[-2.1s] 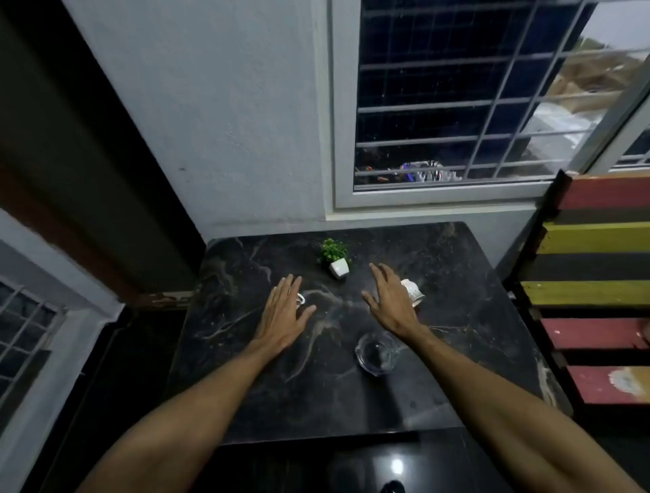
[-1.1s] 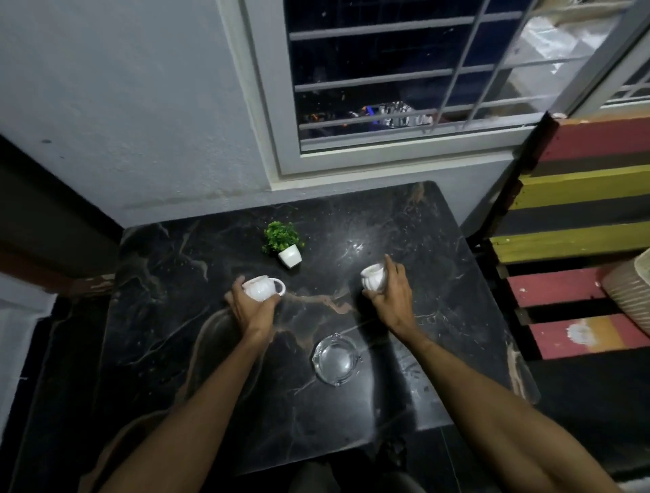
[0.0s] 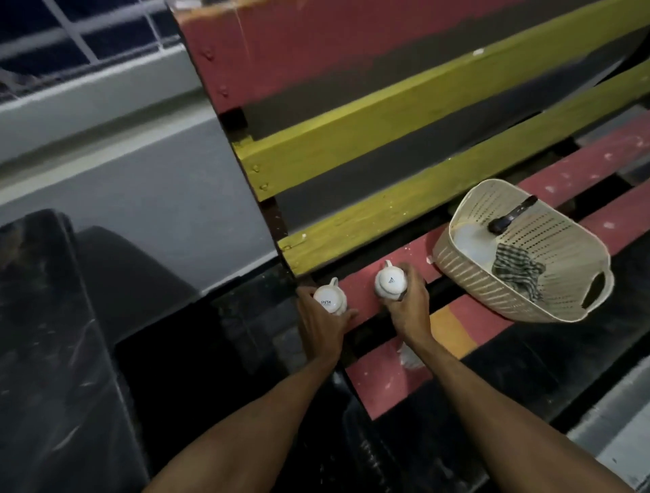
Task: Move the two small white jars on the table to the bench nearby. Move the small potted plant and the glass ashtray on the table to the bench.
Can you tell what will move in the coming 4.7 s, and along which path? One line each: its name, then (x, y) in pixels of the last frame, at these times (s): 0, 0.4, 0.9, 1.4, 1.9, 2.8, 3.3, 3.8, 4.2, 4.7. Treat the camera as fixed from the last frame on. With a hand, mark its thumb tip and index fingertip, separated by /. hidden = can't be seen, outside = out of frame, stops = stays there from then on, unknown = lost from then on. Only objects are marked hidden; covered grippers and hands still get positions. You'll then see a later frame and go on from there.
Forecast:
small potted plant: outside outside outside outside outside outside outside (382, 385) (387, 371) (391, 369)
glass ashtray: outside outside outside outside outside outside outside (445, 371) (429, 348) (429, 349)
left hand: (362, 311)/(319, 295) (368, 308)/(329, 290) (354, 343)/(295, 293) outside outside outside outside (404, 412)/(377, 377) (405, 392)/(379, 360) (399, 417)/(359, 369)
right hand: (377, 292)/(393, 269) (381, 295)/(391, 272) (374, 322)/(407, 278) outside outside outside outside (470, 371)/(469, 372) (447, 358)/(447, 353) (458, 367)/(470, 356)

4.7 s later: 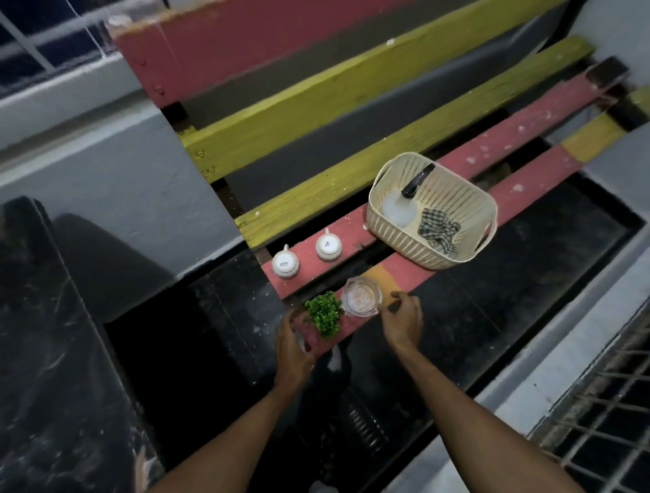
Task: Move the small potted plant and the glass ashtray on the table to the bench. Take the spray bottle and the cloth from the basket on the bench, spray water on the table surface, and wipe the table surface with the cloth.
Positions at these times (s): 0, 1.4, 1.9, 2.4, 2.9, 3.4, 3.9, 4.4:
white spray bottle with black nozzle: (404, 201) (407, 204) (369, 172) outside outside outside outside outside
checkered cloth: (439, 230) (436, 219) (427, 167) (41, 303) outside outside outside outside
left hand: (328, 344)/(298, 313) (421, 198)/(412, 188) (390, 127)/(376, 142) outside outside outside outside outside
right hand: (378, 305)/(389, 296) (435, 227)/(434, 219) (434, 181)/(426, 160) (75, 315)/(59, 277) outside outside outside outside

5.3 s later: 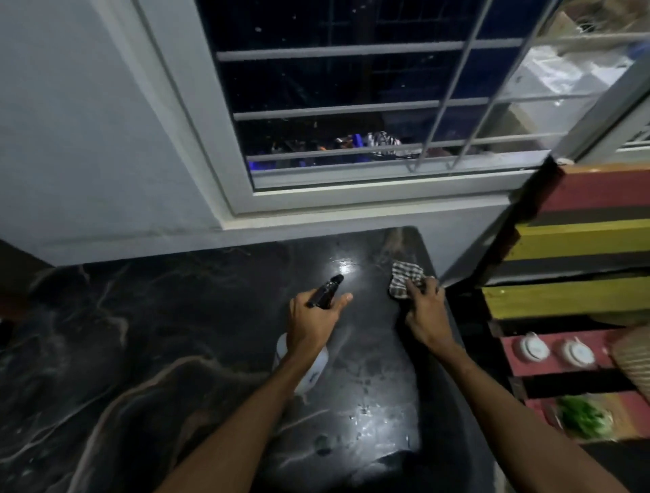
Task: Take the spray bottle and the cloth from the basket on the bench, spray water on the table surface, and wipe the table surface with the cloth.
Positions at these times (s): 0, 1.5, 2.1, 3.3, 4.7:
white spray bottle with black nozzle: (307, 346) (102, 372) outside outside outside
checkered cloth: (406, 278) (246, 257) (105, 281) (160, 320) outside
left hand: (350, 296)/(332, 313) (145, 304)/(132, 327) (12, 336)/outside (28, 399)/(22, 422) outside
right hand: (416, 318)/(411, 289) (240, 288)/(251, 267) (120, 308)/(116, 284) (185, 345)/(167, 321) (24, 396)/outside

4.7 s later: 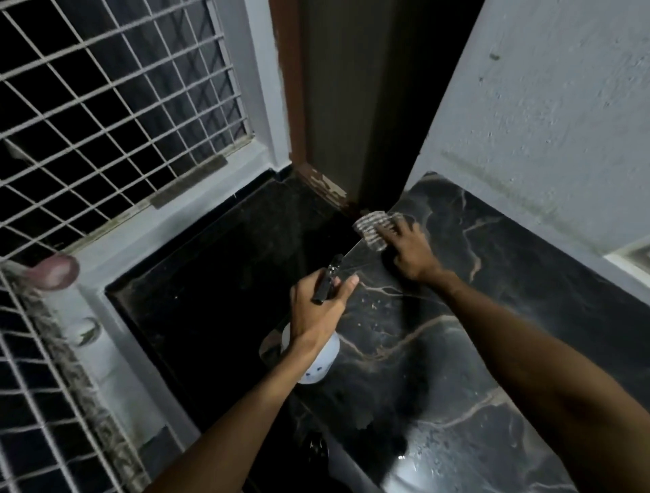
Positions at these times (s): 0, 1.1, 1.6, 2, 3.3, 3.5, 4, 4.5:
white spray bottle with black nozzle: (314, 338) outside outside outside outside outside outside outside
checkered cloth: (375, 229) (420, 328) (283, 333) (368, 359) (420, 492) outside outside outside
left hand: (353, 276)/(337, 295) (373, 448)/(364, 484) (287, 433)/(278, 464) (322, 437)/(304, 473) outside outside outside outside
right hand: (394, 255)/(380, 226) (426, 377)/(417, 336) (311, 365)/(290, 331) (382, 410)/(372, 362) outside outside outside outside

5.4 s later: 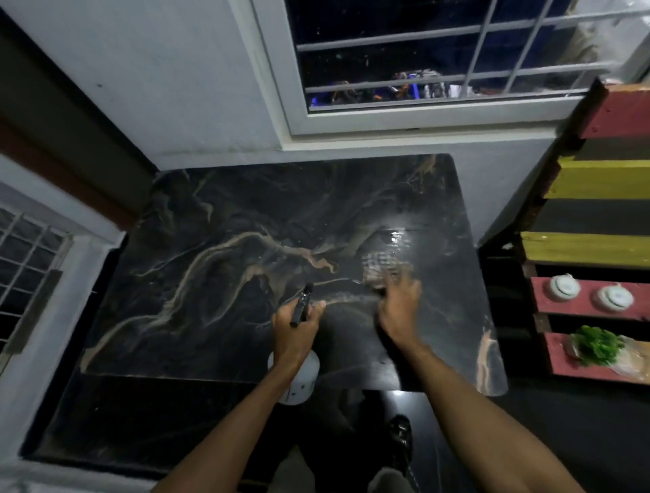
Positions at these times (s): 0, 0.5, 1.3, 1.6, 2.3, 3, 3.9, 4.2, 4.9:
white spray bottle with black nozzle: (296, 360) (172, 326) (64, 325) (64, 310) (88, 260) (186, 248) (272, 229) (257, 246) (197, 301)
checkered cloth: (384, 267) (259, 250) (135, 280) (131, 254) (160, 192) (308, 189) (334, 192) (329, 177) (255, 271)
left hand: (319, 303)/(310, 322) (202, 277)/(192, 296) (88, 271)/(81, 289) (90, 262)/(77, 277) (110, 218)/(102, 229) (213, 206)/(203, 220) (297, 188)/(287, 202) (282, 204)/(271, 218) (225, 252)/(213, 269)
right hand: (388, 303)/(382, 273) (262, 287)/(261, 257) (155, 294)/(137, 276) (153, 267)/(138, 249) (171, 210)/(164, 192) (303, 217)/(309, 197) (356, 212)/(341, 191) (337, 202)/(332, 182) (272, 289)/(252, 269)

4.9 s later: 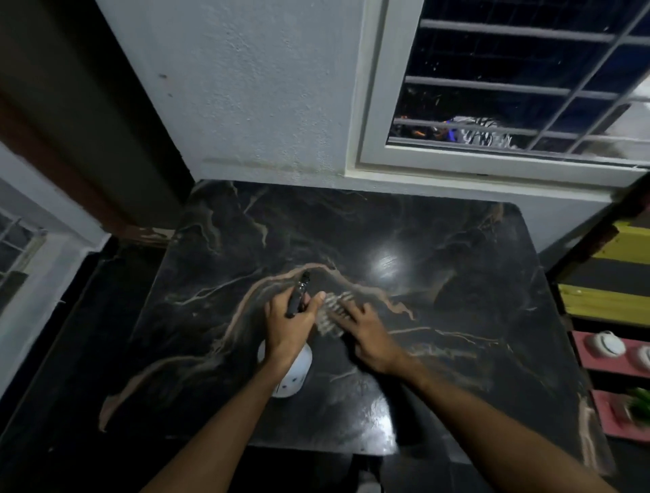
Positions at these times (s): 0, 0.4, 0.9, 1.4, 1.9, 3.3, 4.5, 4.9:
white spray bottle with black nozzle: (287, 351) (228, 408) (231, 478) outside outside (466, 458) (272, 308) (364, 307)
checkered cloth: (334, 312) (291, 352) (334, 317) (185, 349) (282, 357) (538, 360) (337, 247) (459, 274)
left hand: (321, 292)/(306, 312) (265, 337)/(249, 359) (263, 392)/(251, 424) (166, 419)/(152, 461) (185, 444)/(176, 479) (488, 386)/(486, 414) (295, 261)/(292, 275) (393, 263)/(384, 276)
right hand: (354, 336)/(330, 310) (314, 388)/(289, 351) (342, 355)/(335, 320) (215, 370)/(188, 343) (285, 414)/(278, 364) (529, 407)/(526, 359) (348, 275)/(340, 248) (464, 308)/(457, 276)

